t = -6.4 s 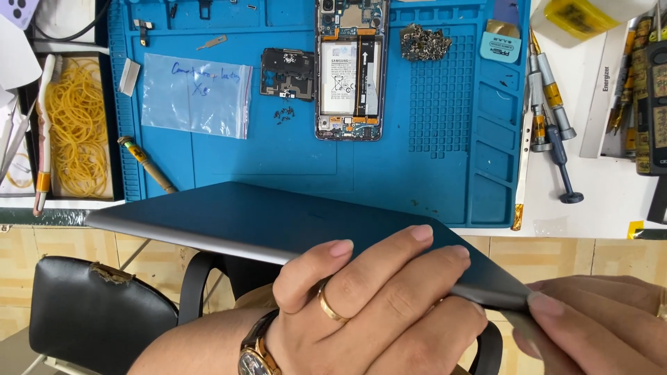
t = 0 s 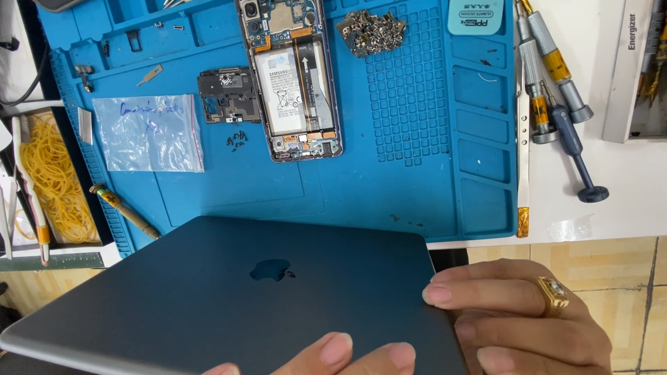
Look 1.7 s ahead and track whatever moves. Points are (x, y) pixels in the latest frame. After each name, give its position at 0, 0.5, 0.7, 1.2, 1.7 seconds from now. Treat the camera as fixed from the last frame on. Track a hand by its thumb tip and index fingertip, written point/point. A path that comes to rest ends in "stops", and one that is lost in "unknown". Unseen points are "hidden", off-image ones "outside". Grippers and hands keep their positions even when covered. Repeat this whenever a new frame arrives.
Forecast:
dark gray iPad tablet: (255, 297) (257, 302) (258, 304) (260, 311) (255, 333)
thin metal pry card: hidden hidden (470, 228) (470, 238) (561, 332)
right hand: (471, 365)/(474, 338) (495, 315)/(495, 286) (465, 223)/(472, 218) (479, 251)/(452, 230) outside/(565, 314)

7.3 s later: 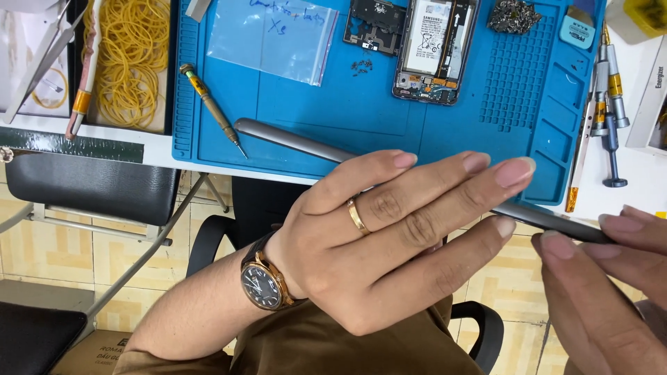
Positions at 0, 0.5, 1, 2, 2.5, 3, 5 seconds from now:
dark gray iPad tablet: (422, 182) (421, 184) (426, 176) (410, 170) (406, 161) (391, 132) (431, 197)
thin metal pry card: (625, 302) hidden hidden hidden hidden hidden (600, 293)
left hand: (477, 247)/(502, 226) (506, 254)/(514, 236) (409, 200)/(471, 189) (394, 230)/(433, 193) (352, 186)/(391, 165) (339, 165)/(378, 145) (364, 226)/(396, 216)
right hand: (552, 269)/(555, 236) (521, 238)/(536, 242) (519, 240)/(544, 228) (485, 225)/(497, 228) (481, 206)/(497, 212) (442, 167)/(457, 166) (571, 305)/(576, 274)

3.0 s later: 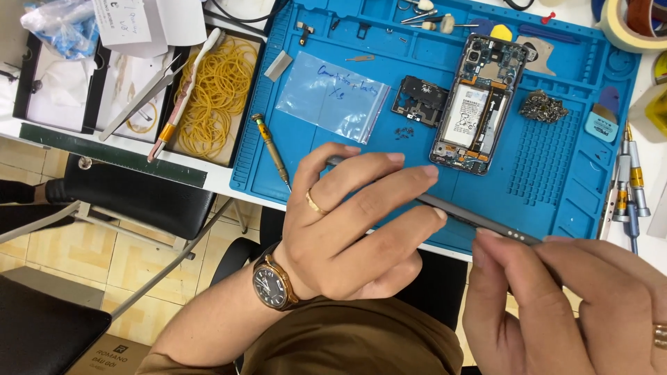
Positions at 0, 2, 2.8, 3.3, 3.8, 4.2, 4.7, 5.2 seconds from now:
dark gray iPad tablet: (443, 206) (461, 258) (467, 249) (456, 225) (414, 223) (401, 225) (404, 222) (408, 225)
thin metal pry card: hidden outside (584, 326) (555, 287) (494, 255) (479, 256) (471, 252) hidden
left hand: (406, 233)/(436, 219) (421, 285)/(442, 278) (373, 259)/(401, 241) (384, 221)/(403, 215) (299, 194)/(366, 218) (255, 208)/(330, 206) (268, 210)/(333, 202) (282, 203)/(330, 201)
right hand: (482, 239)/(495, 240) outside/(599, 356) outside/(550, 320) (533, 284)/(541, 260) (473, 253)/(480, 244) (460, 252)/(468, 241) (457, 247)/(462, 235) (452, 250)/(460, 236)

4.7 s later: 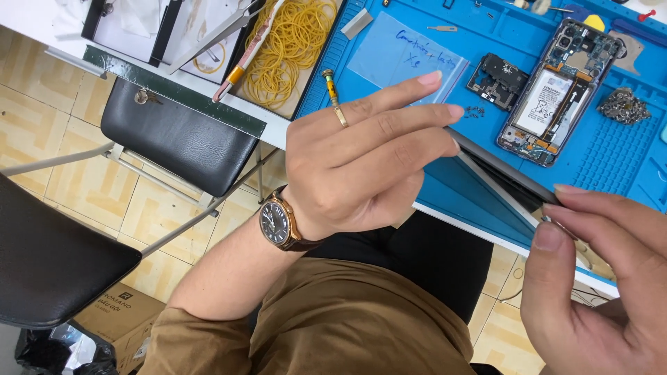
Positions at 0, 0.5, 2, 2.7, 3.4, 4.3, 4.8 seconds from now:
dark gray iPad tablet: (511, 179) (511, 184) (473, 210) (479, 175) (478, 177) (492, 175) (498, 175)
thin metal pry card: (559, 226) hidden (532, 274) (539, 169) (538, 145) (549, 133) (547, 137)
left hand: (398, 137)/(454, 144) (392, 141)/(448, 143) (426, 245)/(448, 227) (451, 200)/(492, 187) (451, 202)/(492, 187) (484, 210)/(508, 190) (485, 198)/(506, 182)
right hand: (544, 220)/(550, 209) (539, 222)/(549, 209) (521, 314)/(534, 259) (516, 170)/(522, 166) (522, 147)/(523, 142) (526, 135)/(537, 126) (534, 148)/(539, 139)

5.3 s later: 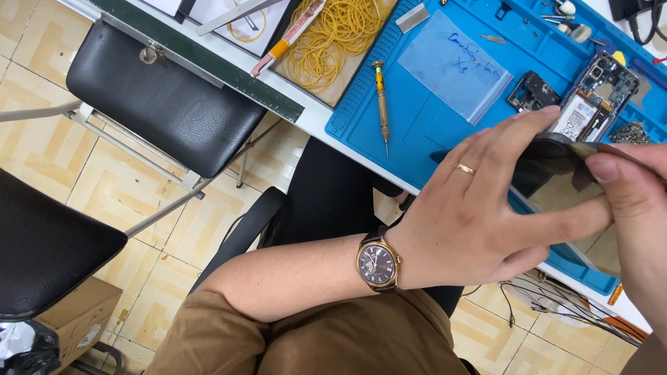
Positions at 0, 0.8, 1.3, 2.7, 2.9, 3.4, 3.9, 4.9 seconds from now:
dark gray iPad tablet: (563, 187) (564, 189) (562, 188) (554, 189) (551, 193) (531, 186) (530, 193) (574, 224)
thin metal pry card: (620, 155) (610, 157) (613, 155) (547, 137) (532, 130) (505, 124) (505, 121) (457, 221)
left hand: (552, 212)/(606, 202) (565, 214)/(612, 201) (557, 217)/(608, 201) (566, 216)/(596, 215) (553, 218)/(590, 211) (553, 220)/(575, 215) (556, 230)/(568, 214) (544, 225)/(596, 226)
right hand: (606, 157)/(605, 147) (593, 163)/(599, 153) (596, 162)/(609, 151) (564, 158)/(549, 138) (541, 145)/(522, 116) (554, 132)/(549, 125) (522, 133)/(569, 159) (633, 286)/(638, 255)

